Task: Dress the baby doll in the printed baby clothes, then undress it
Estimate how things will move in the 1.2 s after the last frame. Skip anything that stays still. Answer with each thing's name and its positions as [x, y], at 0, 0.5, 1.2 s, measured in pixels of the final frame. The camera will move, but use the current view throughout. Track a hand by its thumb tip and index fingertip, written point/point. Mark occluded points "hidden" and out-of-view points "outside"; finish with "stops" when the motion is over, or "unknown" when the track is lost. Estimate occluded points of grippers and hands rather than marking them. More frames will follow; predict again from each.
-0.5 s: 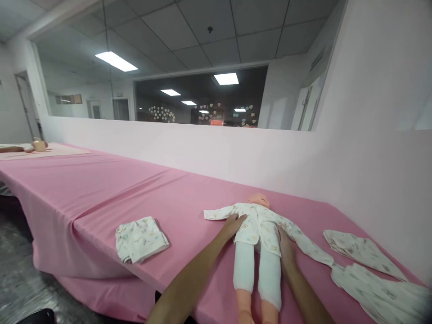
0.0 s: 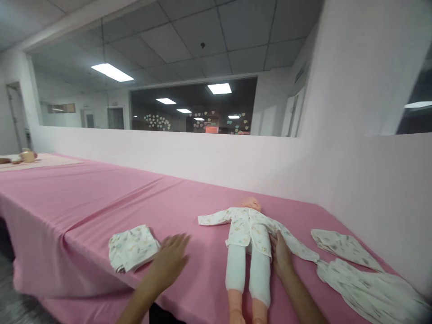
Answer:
white printed baby pants: [133, 248] [157, 254] [228, 302]
left hand: [186, 253]/[193, 238] [156, 242]/[157, 241] [197, 260]/[190, 234]
right hand: [276, 229]/[267, 228] [279, 230]/[269, 226] [261, 270]/[261, 277]

